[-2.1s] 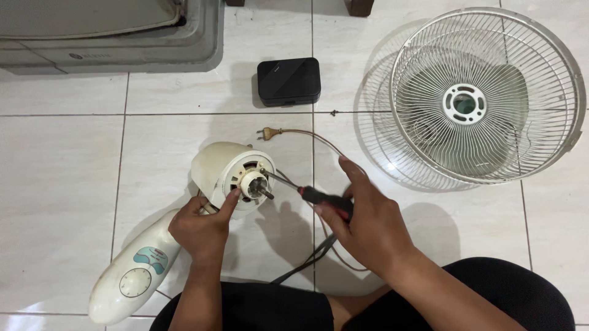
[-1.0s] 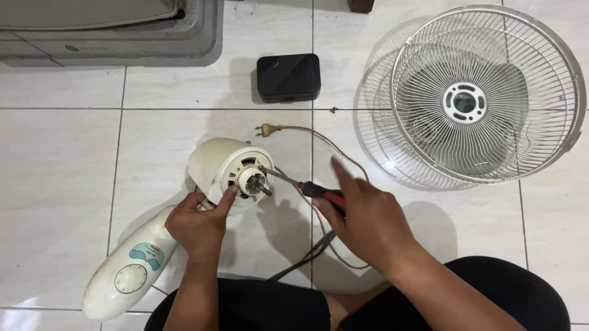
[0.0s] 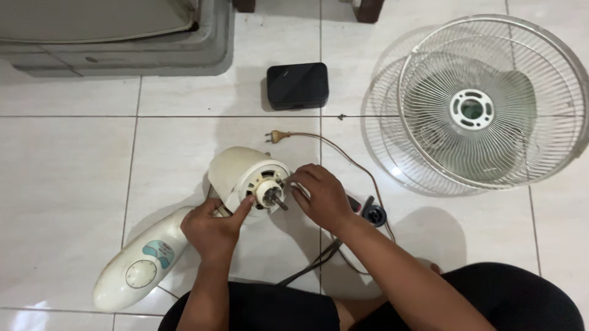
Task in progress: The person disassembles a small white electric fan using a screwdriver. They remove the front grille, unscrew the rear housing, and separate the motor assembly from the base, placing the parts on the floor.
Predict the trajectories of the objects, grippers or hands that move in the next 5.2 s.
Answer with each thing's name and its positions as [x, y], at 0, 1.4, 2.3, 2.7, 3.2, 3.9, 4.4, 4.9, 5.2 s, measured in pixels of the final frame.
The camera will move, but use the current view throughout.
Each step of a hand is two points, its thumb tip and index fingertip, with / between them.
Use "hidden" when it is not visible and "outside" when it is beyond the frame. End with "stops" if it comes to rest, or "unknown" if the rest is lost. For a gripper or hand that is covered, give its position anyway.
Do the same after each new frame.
white fan stand with motor: [182, 227] [179, 228] [170, 236] [172, 237] [171, 237] [211, 229] [236, 231] stops
round white front motor cover: [265, 187] [258, 184] [290, 194] [313, 173] [304, 164] [315, 165] stops
cream vented rear motor housing: [235, 172] [228, 169] [215, 169] [208, 169] [210, 174] [228, 173] [246, 163] stops
small metal screw: [286, 180] [327, 128] stops
left hand: [252, 197]/[224, 206] [247, 194]/[222, 206] [173, 189]/[204, 198] [159, 193]/[196, 206] [153, 201]/[190, 206] [167, 202]/[209, 196] [205, 200]/[233, 197] [178, 174]/[209, 179] [204, 143]/[240, 142]
right hand: [296, 191]/[293, 182] [293, 182]/[305, 146] [265, 227]/[319, 170] [371, 174]/[298, 154] [292, 181]/[341, 143] [238, 245]/[239, 204] [226, 237]/[242, 201] [225, 241]/[234, 208] [225, 239]/[236, 199]

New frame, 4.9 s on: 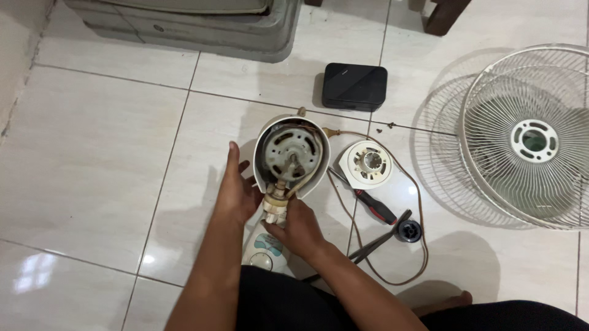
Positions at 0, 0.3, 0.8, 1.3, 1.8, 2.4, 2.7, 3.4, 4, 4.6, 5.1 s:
white fan stand with motor: [274, 216] [276, 214] [279, 213] [285, 208] [287, 215] [282, 215] [272, 223] [236, 200] [250, 207] [255, 199] [259, 199]
red and black screwdriver: [365, 199] [365, 199] [365, 199] [365, 199] [365, 199] [365, 199] [365, 199] [365, 199] [367, 199] [387, 197] [408, 189]
cream vented rear motor housing: [292, 154] [295, 154] [298, 152] [303, 133] [283, 130] [236, 151] [241, 172] [305, 162] [311, 178] [317, 173] [325, 173]
left hand: [230, 149]/[254, 161] [259, 123]/[292, 129] [243, 142]/[287, 149] [237, 145]/[292, 154] [220, 166]/[276, 139] [206, 206]/[252, 166] [267, 228]/[244, 176] [328, 198]/[269, 166] [327, 204]/[281, 170] [331, 203]/[283, 165] [343, 203]/[292, 158]
right hand: [264, 223]/[277, 192] [266, 221]/[282, 184] [264, 218]/[281, 186] [273, 214]/[280, 193] [287, 205]/[290, 183] [279, 207]/[291, 177] [337, 190]/[311, 166] [335, 189]/[296, 175] [371, 211]/[386, 203] [395, 209]/[408, 209] [418, 215]/[443, 173]

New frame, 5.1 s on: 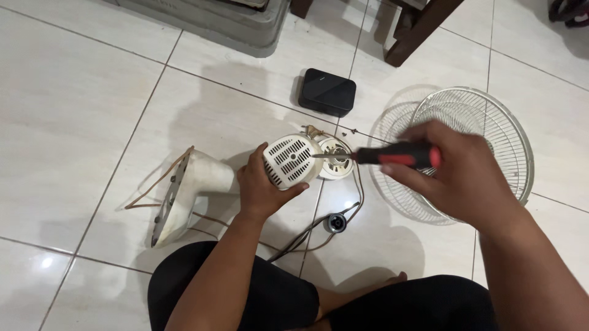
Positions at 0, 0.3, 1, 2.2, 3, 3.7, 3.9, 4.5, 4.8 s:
red and black screwdriver: [377, 155] [318, 138] [306, 134] [305, 133] [292, 132] [279, 132] hidden hidden hidden
left hand: [307, 187]/[264, 144] [310, 187]/[269, 143] [314, 186]/[272, 143] [317, 184]/[272, 142] [318, 185]/[275, 142] stops
right hand: [386, 170]/[402, 143] [308, 150]/[327, 124] [296, 149]/[311, 117] [298, 147]/[312, 117] [272, 157]/[293, 138] [274, 151]/[258, 132] [277, 146]/[261, 100] [288, 151]/[261, 101] [288, 148]/[265, 96]

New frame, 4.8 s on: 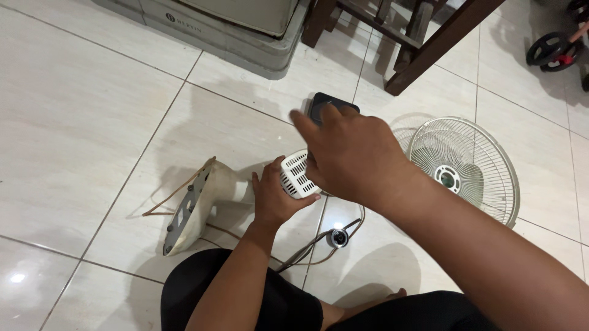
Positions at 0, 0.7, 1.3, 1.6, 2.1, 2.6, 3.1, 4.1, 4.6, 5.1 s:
left hand: [318, 199]/[282, 157] [319, 198]/[281, 156] [318, 200]/[280, 158] [317, 198]/[280, 158] [316, 199]/[279, 159] [316, 201]/[279, 158] [316, 200]/[278, 158] [310, 200]/[275, 159] [307, 200]/[272, 158] [302, 199]/[270, 159]
right hand: [307, 158]/[291, 111] [302, 156]/[298, 127] [310, 160]/[295, 124] [307, 171]/[302, 128] [307, 164]/[293, 124] [310, 161]/[300, 126] [304, 160]/[310, 142] [353, 205]/[348, 207] [332, 192]/[338, 184] [301, 170]/[294, 150]

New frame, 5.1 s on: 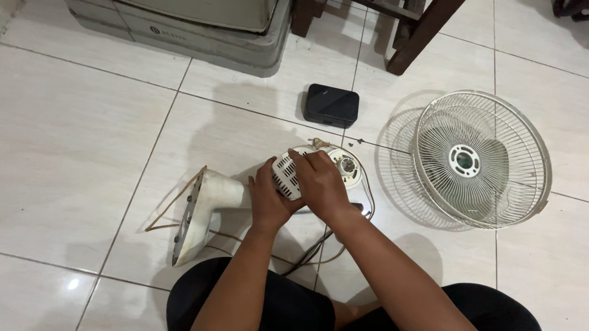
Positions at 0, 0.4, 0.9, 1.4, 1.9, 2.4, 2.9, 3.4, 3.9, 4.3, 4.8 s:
small metal screw: hidden hidden hidden [346, 139] [360, 135] stops
left hand: [310, 196]/[272, 159] [311, 197]/[273, 158] [311, 196]/[273, 160] [314, 199]/[274, 160] [309, 198]/[270, 157] [308, 199]/[270, 159] [265, 208]/[247, 162] [245, 207]/[248, 188] [244, 195]/[251, 188] [248, 208]/[252, 190] [246, 209]/[250, 190]
right hand: [301, 169]/[291, 149] [300, 178]/[289, 158] [299, 173]/[292, 151] [346, 146]/[350, 130] [365, 159]/[369, 153] [295, 207]/[327, 162] [284, 202]/[321, 160] [284, 198]/[323, 155] [288, 193]/[327, 146] [287, 196]/[322, 141] [293, 200]/[324, 142]

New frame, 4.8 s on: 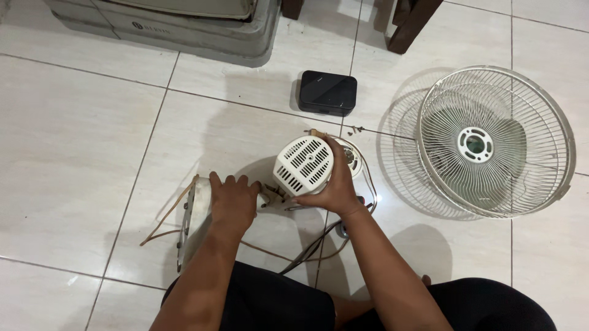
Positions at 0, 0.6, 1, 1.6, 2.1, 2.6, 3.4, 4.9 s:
cream vented rear motor housing: [305, 165] [290, 148] [279, 153] [296, 155] [386, 98] [383, 94] [378, 106] [496, 162]
left hand: [249, 210]/[253, 190] [246, 207]/[256, 190] [252, 223]/[253, 195] [246, 205]/[253, 196] [245, 206]/[256, 190] [245, 207]/[257, 191] [243, 203]/[255, 189] [244, 220]/[247, 200]
right hand: [295, 201]/[326, 137] [317, 160]/[330, 108] [311, 162]/[322, 123] [305, 174]/[302, 121] [423, 94]/[391, 93] [366, 99]/[414, 75] [366, 115]/[416, 70] [308, 185]/[317, 170]

